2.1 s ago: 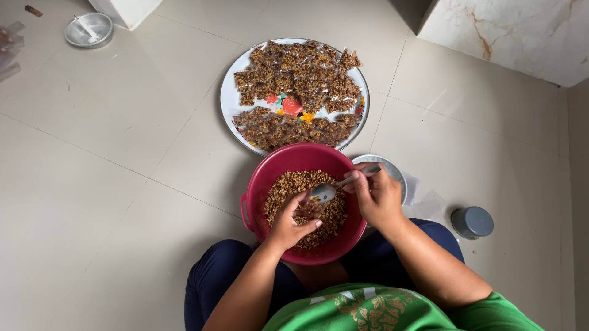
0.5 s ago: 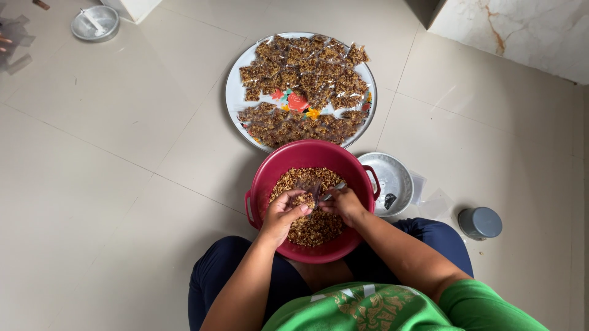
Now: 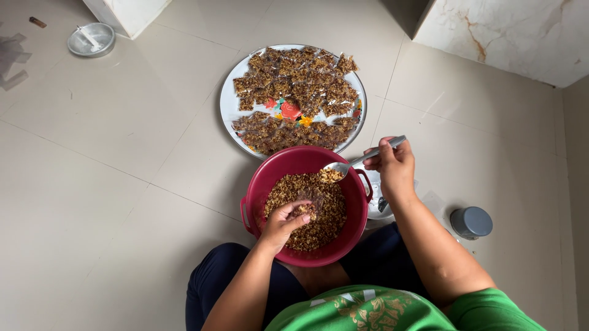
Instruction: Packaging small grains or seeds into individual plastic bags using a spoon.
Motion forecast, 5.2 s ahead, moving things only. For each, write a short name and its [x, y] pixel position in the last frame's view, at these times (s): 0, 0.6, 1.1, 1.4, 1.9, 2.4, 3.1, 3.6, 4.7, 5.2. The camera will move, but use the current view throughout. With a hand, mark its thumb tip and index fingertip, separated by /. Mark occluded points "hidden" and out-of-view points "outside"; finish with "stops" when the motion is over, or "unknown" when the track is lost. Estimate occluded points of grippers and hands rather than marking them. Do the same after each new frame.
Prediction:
metal spoon: [359, 160] [353, 160] [351, 162] [347, 166] [350, 163] [328, 205] [332, 191] [351, 159] [348, 176] [320, 235]
small clear bag of grains: [308, 208] [311, 207] [311, 205] [310, 206] [307, 206] [303, 205] [299, 201] [305, 205] stops
right hand: [386, 140]/[385, 140] [371, 140]/[373, 135] [367, 143]/[369, 137] [363, 146]/[366, 139] [380, 150]/[378, 152] [330, 198]/[330, 202] [347, 178]/[346, 179] [379, 141]/[380, 137] [369, 176]/[378, 168] [329, 262]/[327, 247]

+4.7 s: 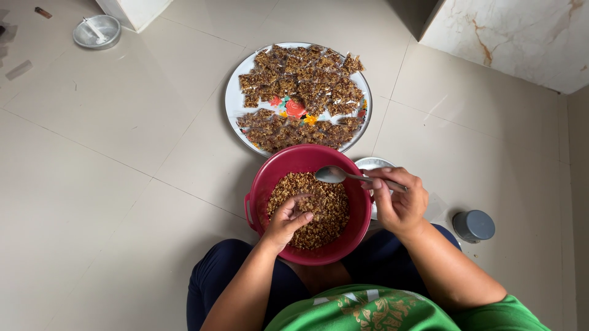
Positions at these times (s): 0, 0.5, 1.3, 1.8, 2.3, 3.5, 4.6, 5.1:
metal spoon: [357, 177] [324, 235] stops
small clear bag of grains: [306, 206] [306, 207] [320, 214] [316, 226] [319, 231] [259, 114] [248, 116] [248, 116]
left hand: [313, 215]/[312, 198] [308, 213]/[309, 199] [323, 228]/[318, 224] [320, 221]/[319, 218] [319, 224]/[319, 222] [310, 205]/[311, 201] [328, 241]/[331, 241] unknown
right hand: [377, 178]/[386, 170] [332, 262]/[330, 248] [331, 214]/[328, 213] [323, 225]/[323, 223] [322, 228]/[323, 225] [262, 106]/[259, 101] [395, 155]/[393, 150] [429, 232]/[427, 211]

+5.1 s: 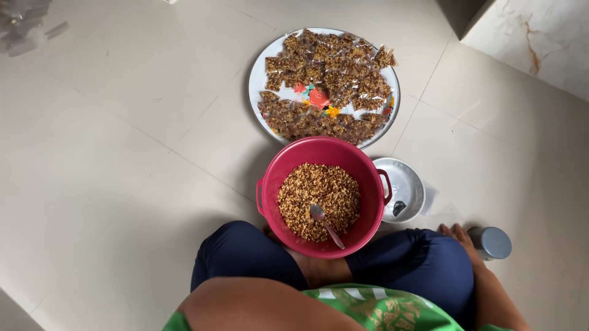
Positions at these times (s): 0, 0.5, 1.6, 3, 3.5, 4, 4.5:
small empty clear plastic bag: [447, 211] [447, 211] [495, 187] [326, 201] [332, 211] [335, 218] [330, 221]
stack of clear plastic bags: [429, 198] [429, 198] [429, 198] [467, 183] [410, 190] stops
right hand: [439, 246]/[440, 225] [446, 249]/[443, 237] [462, 204]/[460, 202] [461, 193]/[470, 191] [432, 182]/[445, 175] [332, 217]/[331, 214] [331, 234]/[329, 227]

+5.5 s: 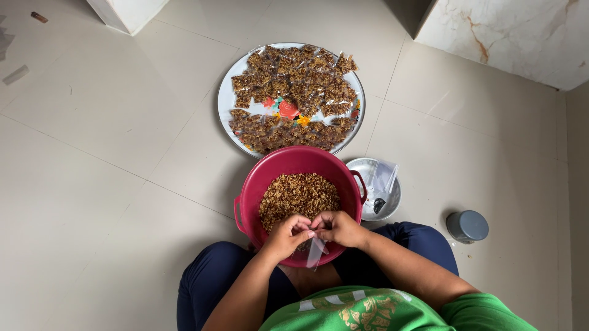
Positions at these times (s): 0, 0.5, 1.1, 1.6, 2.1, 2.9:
small empty clear plastic bag: [316, 248] [310, 244] [314, 243] [302, 245] [302, 234] [301, 222]
left hand: [313, 234]/[309, 224] [310, 234]/[310, 231] [309, 224]/[311, 225] [307, 222]/[309, 225] [321, 248]/[319, 231] [315, 231]/[307, 206]
right hand: [315, 237]/[313, 229] [314, 241]/[312, 224] [318, 223]/[320, 224] [317, 238]/[314, 233] [318, 238]/[310, 234] [311, 232]/[308, 222]

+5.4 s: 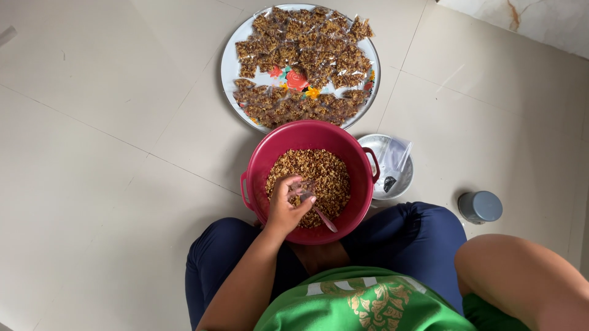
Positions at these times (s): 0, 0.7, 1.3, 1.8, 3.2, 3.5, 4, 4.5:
metal spoon: [318, 211] [321, 196] [329, 183] [328, 187] [313, 197] hidden hidden hidden
small empty clear plastic bag: [301, 192] [298, 191] [298, 190] [298, 190] [306, 201] [310, 212] [316, 211] [323, 210]
left hand: [313, 197]/[300, 178] [309, 197]/[296, 179] [310, 197]/[296, 179] [309, 197]/[295, 177] [315, 204]/[305, 179] [314, 204]/[309, 185] [303, 190]/[301, 187] [311, 197]/[313, 201]

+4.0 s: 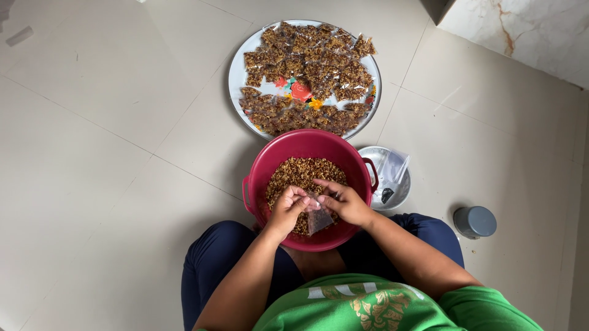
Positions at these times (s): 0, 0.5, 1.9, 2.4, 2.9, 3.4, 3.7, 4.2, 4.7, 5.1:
metal spoon: hidden hidden [320, 175] [330, 198] [339, 219] [330, 196] [330, 197] [317, 198] stops
small empty clear plastic bag: [318, 217] [325, 217] [313, 211] [309, 207] [313, 206] [314, 207] [314, 214] [312, 207] [315, 203] [316, 203]
left hand: [307, 196]/[305, 194] [315, 203]/[316, 207] [323, 223]/[318, 200] [320, 219]/[316, 197] [319, 218]/[316, 194] [323, 221]/[321, 200] [324, 226]/[324, 211] [325, 220]/[317, 184] [317, 210]/[314, 194] [323, 214]/[317, 181]
right hand: [323, 199]/[315, 183] [323, 195]/[324, 199] [320, 216]/[324, 214] [324, 215]/[320, 207] [337, 230]/[334, 213] [329, 215]/[329, 214] [325, 218]/[322, 211] [323, 209]/[324, 201] [330, 211]/[323, 197] [324, 198]/[318, 198]

